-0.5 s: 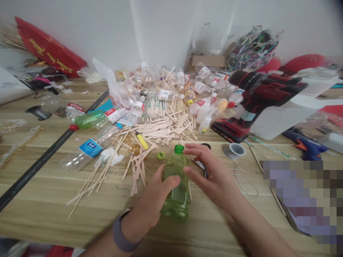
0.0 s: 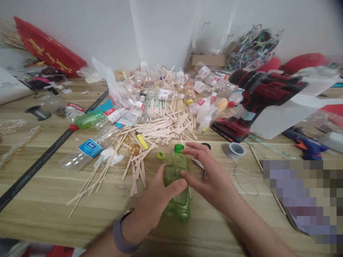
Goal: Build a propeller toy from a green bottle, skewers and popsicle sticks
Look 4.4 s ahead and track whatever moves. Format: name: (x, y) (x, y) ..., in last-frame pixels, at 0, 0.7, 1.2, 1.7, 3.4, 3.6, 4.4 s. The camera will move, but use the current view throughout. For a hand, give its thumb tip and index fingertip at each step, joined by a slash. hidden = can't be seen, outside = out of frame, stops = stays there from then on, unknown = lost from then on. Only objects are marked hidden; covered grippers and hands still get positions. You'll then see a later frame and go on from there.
left hand: (185, 176)/(180, 163) (189, 184)/(178, 163) (184, 179)/(181, 162) unknown
right hand: (184, 169)/(181, 155) (182, 172)/(182, 152) (182, 171)/(182, 151) (180, 179)/(178, 152) (197, 164)/(195, 161) (182, 182)/(184, 180) (184, 187)/(182, 189)

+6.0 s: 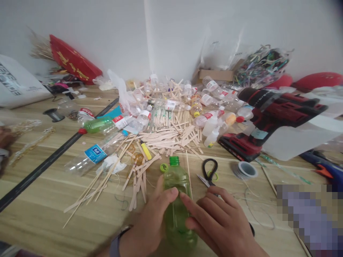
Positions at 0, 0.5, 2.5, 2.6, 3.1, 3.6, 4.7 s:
green plastic bottle: (178, 203) (179, 203) (183, 235) (183, 241) (174, 246) (183, 222) (178, 207)
left hand: (174, 189)/(179, 177) (176, 209)/(174, 189) (197, 247)/(197, 207) outside/(196, 212) outside/(195, 215) (189, 218)/(191, 188) (183, 213)/(186, 185)
right hand: (186, 219)/(181, 198) (185, 227)/(178, 199) (218, 216)/(214, 226) (221, 244)/(230, 250) (204, 256)/outside (200, 219)/(213, 228) (251, 172)/(240, 174)

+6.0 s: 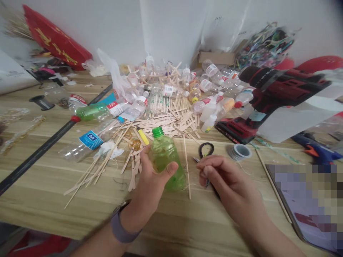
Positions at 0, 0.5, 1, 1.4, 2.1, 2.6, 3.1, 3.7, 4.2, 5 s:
green plastic bottle: hidden hidden (174, 166) (173, 166) (176, 166) (177, 167) (180, 173) (181, 177) stops
short piece of thin wire: (197, 162) (195, 164) (191, 171) (189, 172) (188, 171) (188, 167) (188, 165) hidden hidden hidden
right hand: (205, 166)/(202, 174) (201, 166)/(195, 169) (193, 172)/(197, 184) (192, 173)/(199, 186) (192, 171)/(190, 179) (196, 173)/(186, 171) (199, 175)/(188, 170) (195, 175)/(191, 166) (194, 180)/(188, 173) (192, 178)/(195, 155)

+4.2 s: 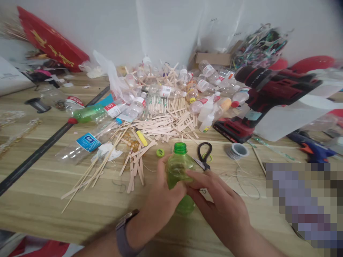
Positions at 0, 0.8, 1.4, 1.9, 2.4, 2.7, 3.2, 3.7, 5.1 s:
left hand: (184, 179)/(175, 157) (183, 177)/(173, 154) (185, 178)/(175, 155) (189, 174)/(181, 157) (182, 170)/(177, 156) (181, 167)/(176, 155) (182, 169)/(178, 157) (184, 171)/(179, 158) unknown
right hand: (192, 180)/(186, 173) (191, 178)/(193, 155) (192, 176)/(193, 155) (194, 175)/(190, 155) (188, 176)/(190, 156) (189, 177)/(189, 156) (188, 179)/(188, 157) (186, 184)/(187, 156) (188, 173)/(185, 155)

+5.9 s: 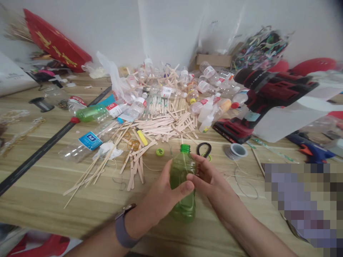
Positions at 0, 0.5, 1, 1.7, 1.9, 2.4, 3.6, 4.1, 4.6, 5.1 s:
green plastic bottle: (183, 183) (180, 190) (183, 202) (176, 193) (176, 191) (177, 187) (175, 193) (172, 189) (172, 188) (176, 185)
left hand: (192, 178)/(179, 158) (192, 186)/(185, 162) (194, 218)/(195, 176) (185, 219)/(184, 170) (185, 214)/(183, 169) (192, 200)/(183, 171) (178, 216)/(184, 173) (177, 215)/(180, 171) (180, 212)/(179, 168) (183, 208)/(179, 164)
right hand: (186, 171)/(187, 154) (203, 158)/(199, 151) (208, 192)/(228, 210) (194, 186)/(200, 195) (191, 187)/(196, 194) (191, 187)/(197, 192) (211, 197)/(196, 206) (205, 191)/(196, 200) (194, 179)/(202, 194) (190, 178)/(193, 187)

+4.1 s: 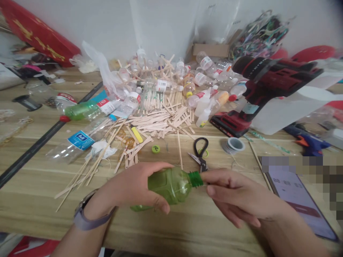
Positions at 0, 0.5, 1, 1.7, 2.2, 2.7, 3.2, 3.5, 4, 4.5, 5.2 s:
green plastic bottle: (166, 188) (167, 186) (171, 184) (169, 187) (169, 186) (167, 186) (164, 191) (163, 192) (158, 190) (161, 192) (162, 190)
left hand: (172, 215)/(175, 168) (175, 211)/(174, 165) (178, 207)/(174, 161) (180, 210)/(176, 168) (176, 211)/(174, 167) (175, 209)/(172, 166) (171, 215)/(173, 176) (172, 206)/(173, 175) (168, 208)/(169, 172) (173, 205)/(172, 175) (173, 201)/(172, 173)
right hand: (200, 189)/(192, 198) (189, 177)/(197, 192) (185, 176)/(188, 184) (186, 187)/(189, 195) (186, 183)/(195, 192) (184, 188)/(183, 194) (182, 198)/(185, 207) (182, 201)/(182, 204) (201, 207)/(178, 195) (187, 192)/(187, 204) (182, 188)/(183, 197)

